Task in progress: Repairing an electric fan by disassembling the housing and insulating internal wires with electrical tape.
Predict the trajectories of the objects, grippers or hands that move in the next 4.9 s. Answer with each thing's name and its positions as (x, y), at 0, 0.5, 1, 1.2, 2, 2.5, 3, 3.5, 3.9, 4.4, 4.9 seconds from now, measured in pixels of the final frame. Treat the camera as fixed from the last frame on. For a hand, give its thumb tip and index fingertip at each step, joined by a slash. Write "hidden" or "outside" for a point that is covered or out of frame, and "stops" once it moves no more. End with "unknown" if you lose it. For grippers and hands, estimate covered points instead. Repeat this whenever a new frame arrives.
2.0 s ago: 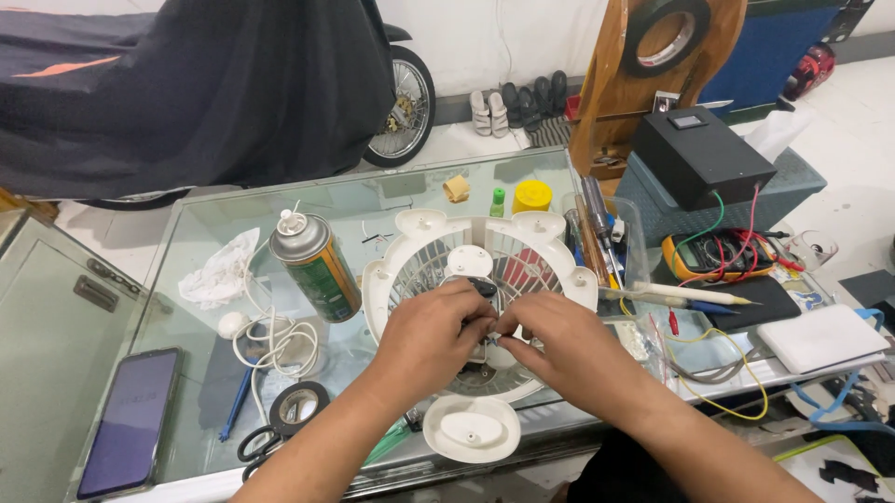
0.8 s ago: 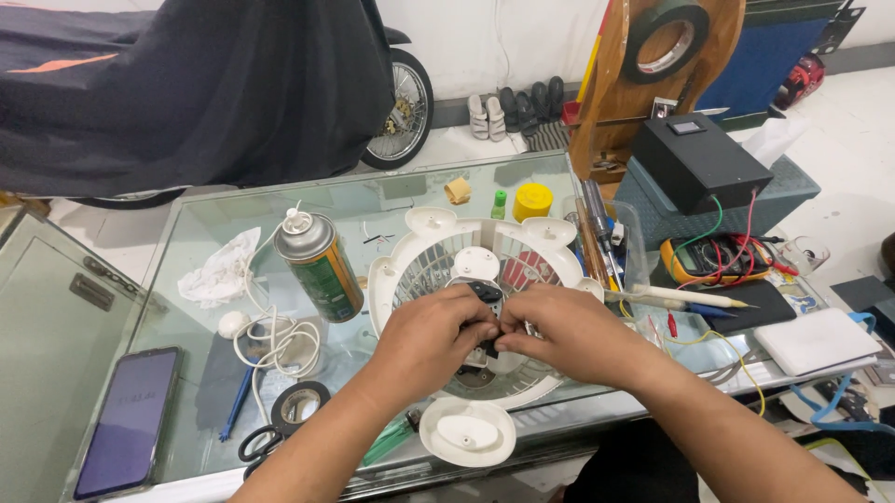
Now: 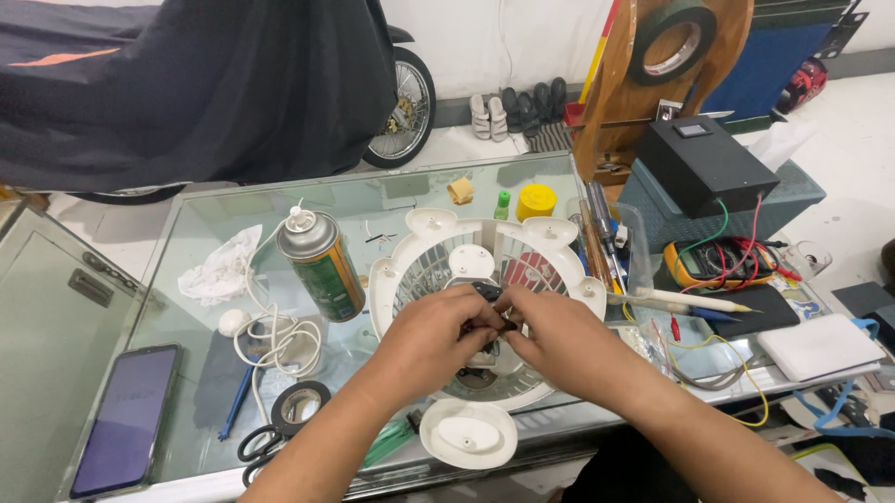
right hand: (512, 336)/(505, 312) (520, 330)/(521, 320) (507, 343)/(509, 329) (513, 329)/(507, 318) (505, 337)/(523, 341) (507, 341)/(511, 328) (521, 337)/(495, 321) (506, 343)/(512, 340) (504, 341)/(512, 337) (497, 344)/(511, 338) (498, 321)/(500, 323)

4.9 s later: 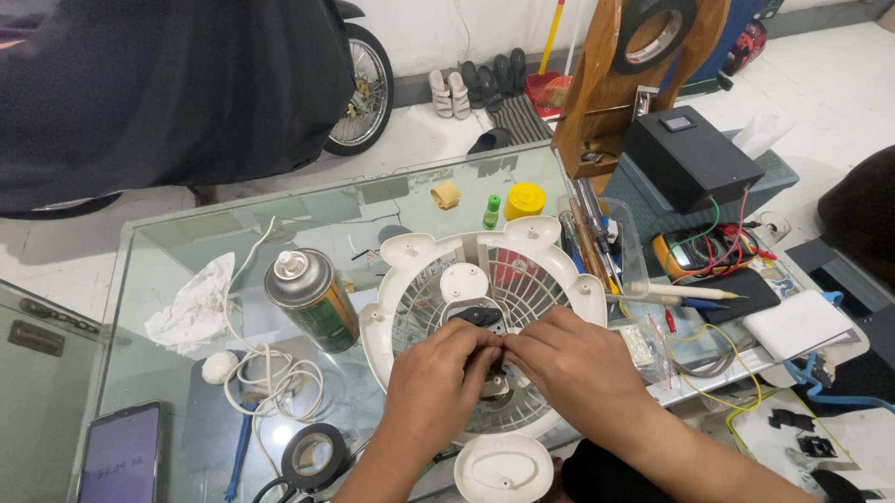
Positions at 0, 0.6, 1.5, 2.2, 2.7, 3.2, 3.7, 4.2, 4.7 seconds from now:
white electric fan with exposed motor: (482, 330) (483, 330) (485, 332) (483, 324) (484, 332) (485, 327) (501, 327) (499, 338) (488, 320)
roll of black electrical tape: (315, 456) (315, 456) (315, 456) (315, 456) (315, 456) (315, 456) (315, 456) (369, 399) (499, 250)
left hand: (493, 350)/(499, 344) (477, 341)/(487, 317) (436, 315)/(456, 309) (458, 323)/(470, 315) (460, 321)/(472, 314) (461, 338)/(469, 326) outside/(297, 479) (381, 441)/(369, 424) (497, 278)/(493, 237)
right hand: (510, 348)/(512, 349) (511, 354)/(523, 364) (512, 382)/(525, 379) (515, 357)/(510, 356) (521, 353)/(523, 356) (535, 360)/(531, 356) (518, 368)/(520, 367) (533, 345)/(531, 337) (534, 258)/(513, 228)

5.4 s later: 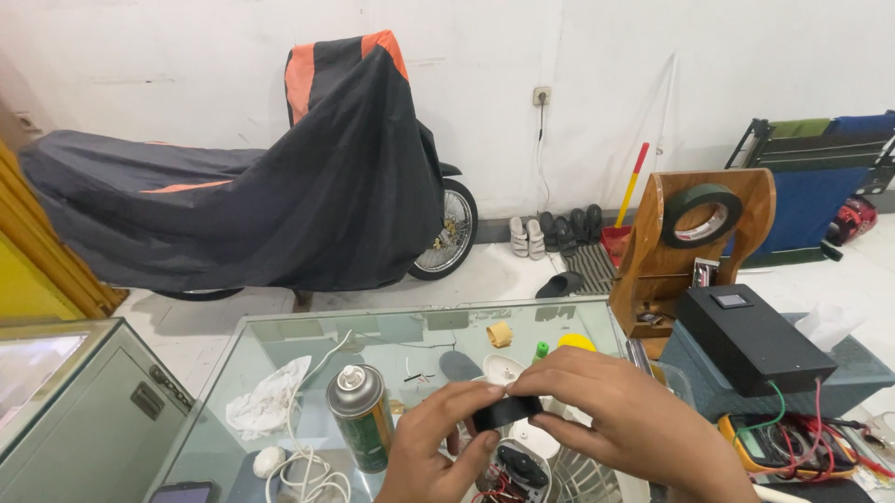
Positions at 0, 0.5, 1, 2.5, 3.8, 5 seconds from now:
roll of black electrical tape: (506, 412) (528, 428) (526, 435) (533, 439) (526, 433) (524, 423)
left hand: (496, 433)/(499, 395) (513, 449)/(505, 421) (510, 454)/(502, 435) (496, 427)/(499, 420) (492, 429)/(490, 427) (485, 418)/(492, 411)
right hand: (533, 422)/(512, 395) (538, 436)/(513, 408) (534, 441)/(511, 417) (536, 432)/(514, 414) (543, 428)/(518, 413) (539, 417)/(514, 397)

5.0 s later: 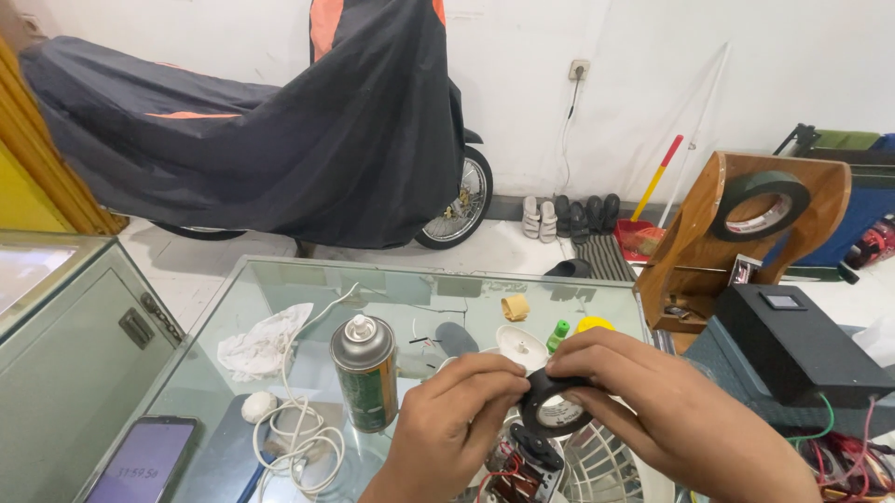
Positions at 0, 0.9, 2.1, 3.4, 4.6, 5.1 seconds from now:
roll of black electrical tape: (557, 404) (510, 436) (567, 407) (539, 398) (567, 418) (565, 408)
strip of black electrical tape: hidden hidden (596, 357) (583, 369) (615, 376) (624, 375)
left hand: (514, 392)/(523, 386) (492, 382)/(493, 371) (568, 453)/(565, 421) (560, 457)/(547, 409) outside outside
right hand: (573, 399)/(545, 373) (556, 410)/(535, 376) (611, 336)/(617, 348) (600, 349)/(602, 354) (628, 356)/(633, 361) (635, 358)/(645, 359)

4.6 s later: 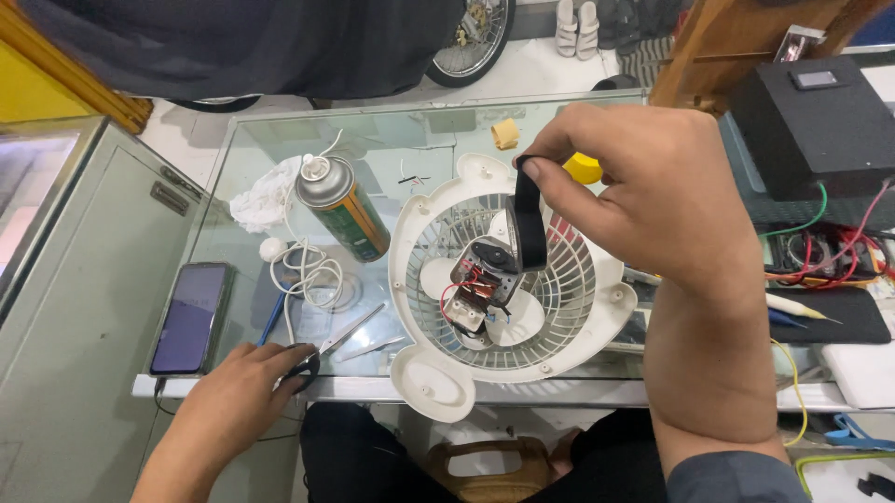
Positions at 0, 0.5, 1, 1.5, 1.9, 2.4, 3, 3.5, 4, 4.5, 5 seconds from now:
white electric fan with exposed motor: (501, 279) (501, 279) (501, 279) (501, 279) (501, 279) (501, 279) (501, 279) (501, 279) (501, 279) (492, 283) (482, 284)
roll of black electrical tape: (527, 235) (524, 226) (506, 216) (518, 229) (552, 276) stops
black-handled scissors: (319, 352) (285, 375) (375, 275) (444, 231) (429, 256) (247, 340) (270, 325) (264, 341) stops
strip of black electrical tape: (526, 182) (534, 180) (510, 184) (514, 192) (541, 187) (558, 182) (550, 187) (503, 209) (370, 320) (369, 362) (411, 343)
left hand: (293, 384)/(308, 347) (264, 401)/(264, 377) (350, 320)/(324, 267) (414, 253)/(405, 227) (401, 302)/(377, 261) (253, 376)/(230, 383) (259, 349)/(249, 360) (494, 234)/(488, 218) (368, 319)/(366, 313) (360, 357)/(364, 349) (397, 341)/(405, 335)
right hand: (540, 160)/(544, 164) (547, 160)/(557, 160) (518, 168)/(525, 170) (517, 170)/(536, 176) (549, 162)/(574, 166) (574, 158)/(586, 148) (566, 165)/(578, 166) (574, 203)/(522, 191) (536, 208)/(499, 201) (528, 323)/(518, 301) (497, 329)/(480, 329)

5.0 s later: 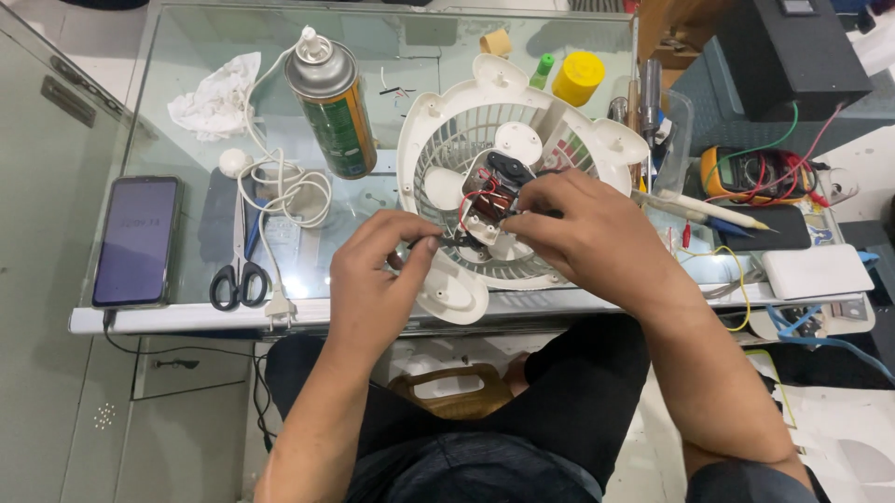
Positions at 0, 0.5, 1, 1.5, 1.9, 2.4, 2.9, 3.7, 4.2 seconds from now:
strip of black electrical tape: (447, 240) (460, 245) (461, 242) (471, 243) (508, 237) (518, 219) stops
left hand: (432, 239)/(442, 233) (440, 242)/(451, 237) (439, 240)/(450, 235) (452, 240)/(461, 234) (492, 240)/(499, 229) (508, 235)/(497, 239) (507, 234)/(498, 238) (508, 241)/(499, 244) (501, 242)/(496, 247)
right hand: (526, 230)/(510, 229) (517, 231)/(497, 225) (514, 215)/(506, 219) (544, 219)/(522, 229) (552, 229)/(550, 226) (544, 243)/(534, 231) (537, 252)/(525, 233) (537, 238)/(524, 229) (536, 230)/(530, 228)

